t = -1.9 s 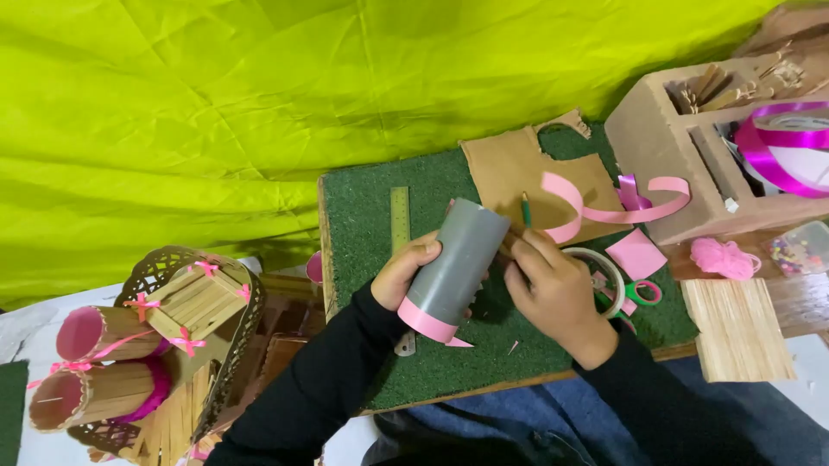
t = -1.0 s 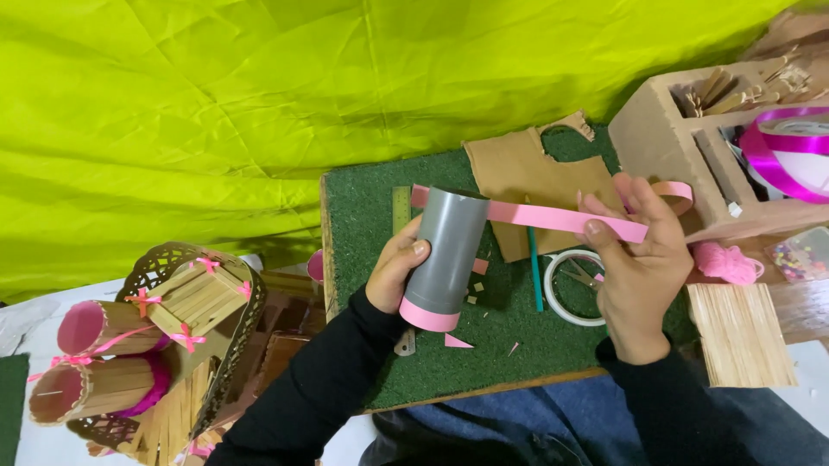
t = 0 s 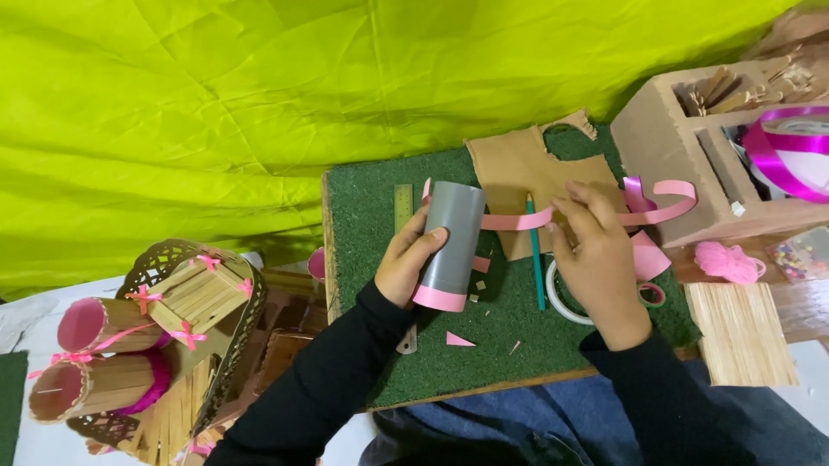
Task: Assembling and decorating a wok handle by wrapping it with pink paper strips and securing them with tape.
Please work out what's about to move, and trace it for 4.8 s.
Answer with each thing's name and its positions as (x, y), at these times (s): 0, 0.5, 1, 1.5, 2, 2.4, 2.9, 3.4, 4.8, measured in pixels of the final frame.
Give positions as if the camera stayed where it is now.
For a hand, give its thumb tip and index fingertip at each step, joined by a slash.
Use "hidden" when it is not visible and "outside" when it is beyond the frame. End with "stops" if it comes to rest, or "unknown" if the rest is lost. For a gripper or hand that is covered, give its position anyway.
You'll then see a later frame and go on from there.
gray tube with pink band: (449, 246) (444, 241) (459, 273) (459, 270) (462, 274) (463, 265) (458, 264) (458, 254) (472, 244)
curled pink paper strip: (496, 223) (479, 179) stops
curled pink paper strip: (667, 212) (634, 216) (637, 183) (512, 217) (432, 201) (502, 242) (495, 241) (492, 225) (461, 277)
left hand: (436, 234)/(441, 201) (432, 236)/(429, 194) (435, 262)/(471, 239) (432, 263)/(473, 213) (441, 260)/(477, 236) (440, 254)/(461, 224) (434, 246)/(455, 197) (441, 246)/(446, 197) (475, 279)/(449, 202)
right hand: (548, 222)/(553, 197) (674, 203)/(677, 174) (708, 177)/(727, 152) (564, 220)/(580, 199) (531, 214)/(541, 196) (560, 235)/(570, 216) (564, 242)/(568, 222) (529, 244)/(548, 202) (473, 285)/(500, 214)

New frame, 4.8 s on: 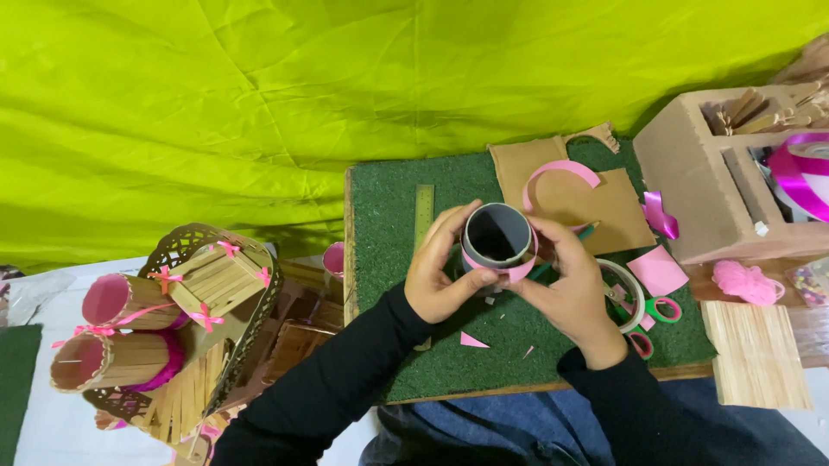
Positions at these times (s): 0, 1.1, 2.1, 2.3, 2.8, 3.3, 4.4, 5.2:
gray tube with pink band: (497, 246) (479, 267) (466, 275) (462, 272) (469, 271) (468, 271) (450, 264) (471, 274)
curled pink paper strip: (508, 271) (483, 236) (476, 224) (471, 216) (477, 219) (467, 226) (444, 203) (464, 247)
left hand: (502, 279)/(479, 203) (464, 240)/(457, 194) (449, 221)/(462, 197) (441, 209)/(465, 202) (452, 213)/(462, 196) (454, 223)/(461, 196) (433, 205)/(474, 214) (478, 247)/(459, 201)
right hand: (494, 286)/(526, 218) (472, 274)/(489, 212) (495, 232)/(491, 209) (503, 224)/(494, 203) (501, 226)/(494, 197) (500, 233)/(490, 200) (486, 239)/(473, 213) (481, 254)/(484, 221)

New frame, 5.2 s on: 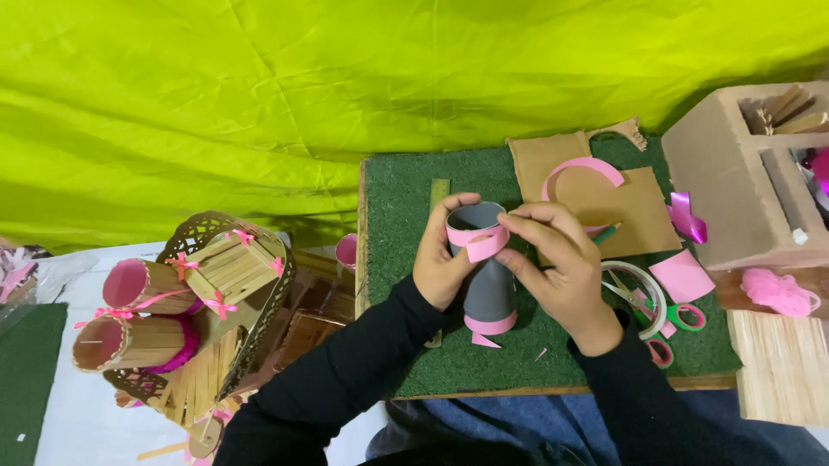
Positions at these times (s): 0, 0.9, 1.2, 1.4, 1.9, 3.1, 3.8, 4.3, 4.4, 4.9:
gray tube with pink band: (486, 269) (476, 267) (471, 263) (466, 263) (462, 268) (459, 282) stops
curled pink paper strip: (479, 242) (468, 234) (460, 228) (451, 220) (444, 221) (461, 247) stops
green-handled scissors: (652, 317) (652, 317) (648, 310) (649, 310) (725, 324) (491, 312) (493, 309) stops
left hand: (494, 243)/(475, 194) (471, 241)/(466, 205) (460, 231)/(454, 204) (450, 221)/(444, 201) (446, 222)/(444, 202) (456, 256)/(464, 214) (461, 262)/(468, 220) stops
right hand: (496, 249)/(501, 216) (633, 263)/(634, 244) (668, 355)/(676, 309) (659, 349)/(664, 299) (741, 360)/(753, 320) (540, 342)/(490, 317) (522, 338)/(489, 311) (507, 349)/(488, 315) (506, 348)/(489, 316) (503, 344)/(491, 318)

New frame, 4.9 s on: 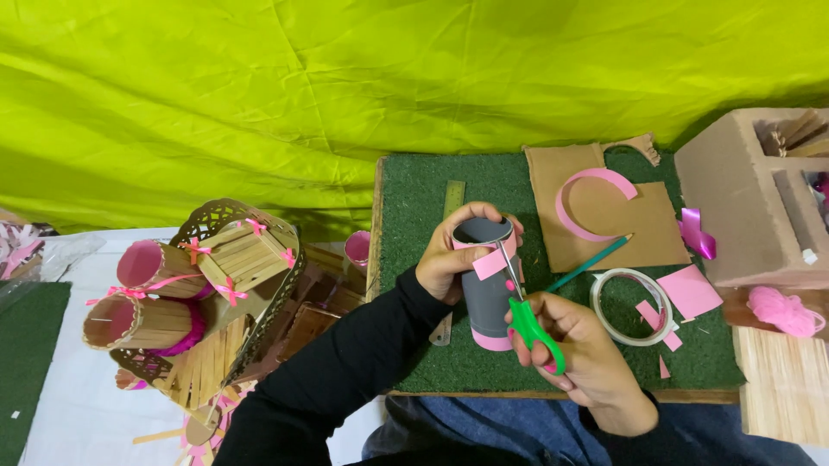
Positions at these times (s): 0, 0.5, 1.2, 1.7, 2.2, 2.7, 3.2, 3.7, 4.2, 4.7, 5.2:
gray tube with pink band: (488, 283) (485, 277) (500, 266) (508, 265) (524, 256) (531, 236) stops
curled pink paper strip: (484, 246) (488, 234) (488, 215) (492, 222) (505, 230) (502, 213) stops
green-handled scissors: (525, 311) (646, 268) (681, 262) stops
white tape roll: (631, 307) (631, 307) (631, 307) (634, 305) (631, 317) (594, 306) (582, 294) (587, 321) (581, 314) (571, 324) (557, 325)
left hand: (487, 259)/(496, 221) (480, 238)/(485, 207) (487, 215)/(478, 201) (501, 223)/(482, 202) (519, 240)/(469, 188) (575, 278)/(598, 260) (542, 274)/(569, 266) (545, 300)/(569, 302) (540, 294)/(567, 300) (539, 298)/(554, 303) (544, 297)/(553, 304)
right hand: (522, 345)/(509, 319) (658, 307)/(685, 279) (668, 304)/(664, 295) (616, 319)/(625, 285) (631, 368)/(651, 336) (570, 350)/(588, 353) (632, 329)/(684, 284) (621, 359)/(672, 290) (603, 344)/(660, 272) (594, 364)/(600, 314) (592, 365)/(589, 324)

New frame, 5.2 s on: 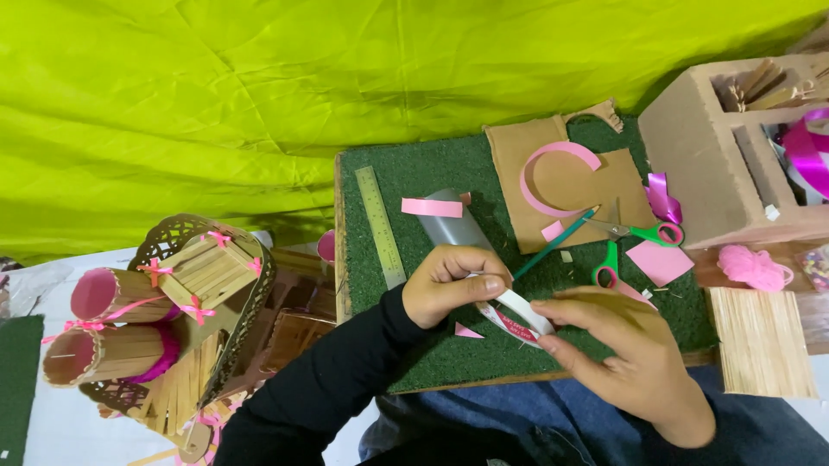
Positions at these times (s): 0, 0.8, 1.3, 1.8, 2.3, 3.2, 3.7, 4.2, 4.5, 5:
green-handled scissors: (626, 237) (626, 237) (626, 237) (626, 237) (626, 237) (626, 237) (626, 237) (620, 244) (633, 244) (566, 296)
white tape roll: (514, 312) (536, 272) (529, 270) (523, 268) (519, 268) (526, 270) (494, 237) (498, 231) (490, 230) (509, 247)
left hand: (495, 287)/(505, 293) (539, 335)/(536, 287) (536, 325)/(542, 298) (535, 319)/(545, 292) (530, 312)/(546, 289) (535, 319)/(547, 294) (488, 287)/(489, 272) (476, 269)/(488, 236) (474, 266)/(483, 233) (493, 284)/(505, 253)
right hand: (546, 350)/(539, 310) (539, 331)/(563, 304) (548, 322)/(574, 305) (567, 315)/(608, 324) (566, 320)/(593, 340) (570, 312)/(577, 314) (627, 274)/(649, 236) (625, 279)/(645, 230) (641, 278)/(660, 243) (585, 354)/(578, 289)

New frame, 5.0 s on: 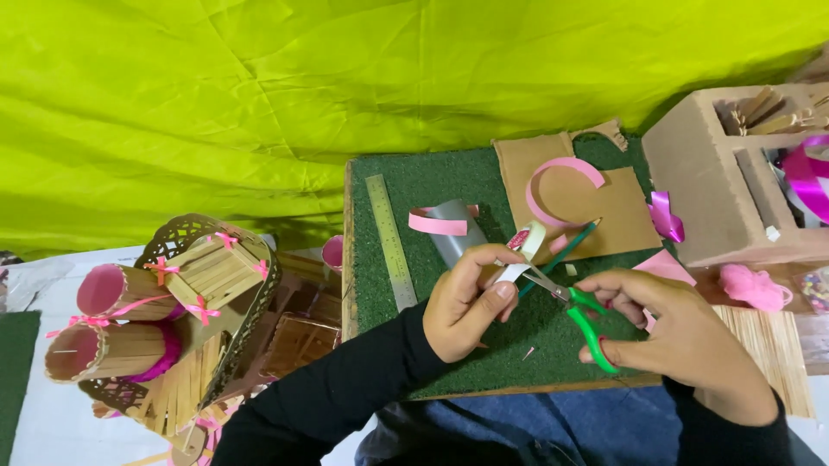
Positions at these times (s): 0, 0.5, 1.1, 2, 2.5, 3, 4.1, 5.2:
curled pink paper strip: (430, 224) (430, 224) (430, 224) (430, 224) (430, 224) (430, 224) (456, 238) (492, 261)
green-handled scissors: (575, 303) (575, 308) (574, 309) (575, 306) (634, 273) (622, 288) stops
white tape roll: (521, 252) (520, 257) (530, 263) (534, 269) (533, 279) (546, 304) (598, 264) (603, 262)
small white piece of tape: hidden hidden hidden hidden (531, 239) (555, 267) (633, 196) (612, 202)
left hand: (504, 289)/(517, 258) (511, 297)/(522, 272) (517, 306)/(529, 281) (517, 303)/(529, 246) (506, 302)/(522, 236) (523, 319)/(548, 260) (456, 260)/(465, 224) (479, 161)/(487, 154)
right hand: (592, 362)/(585, 297) (593, 369)/(589, 301) (610, 359)/(591, 303) (596, 366)/(606, 301) (635, 310)/(643, 280) (579, 292)/(570, 265) (622, 258)/(640, 202) (609, 219)/(624, 202)

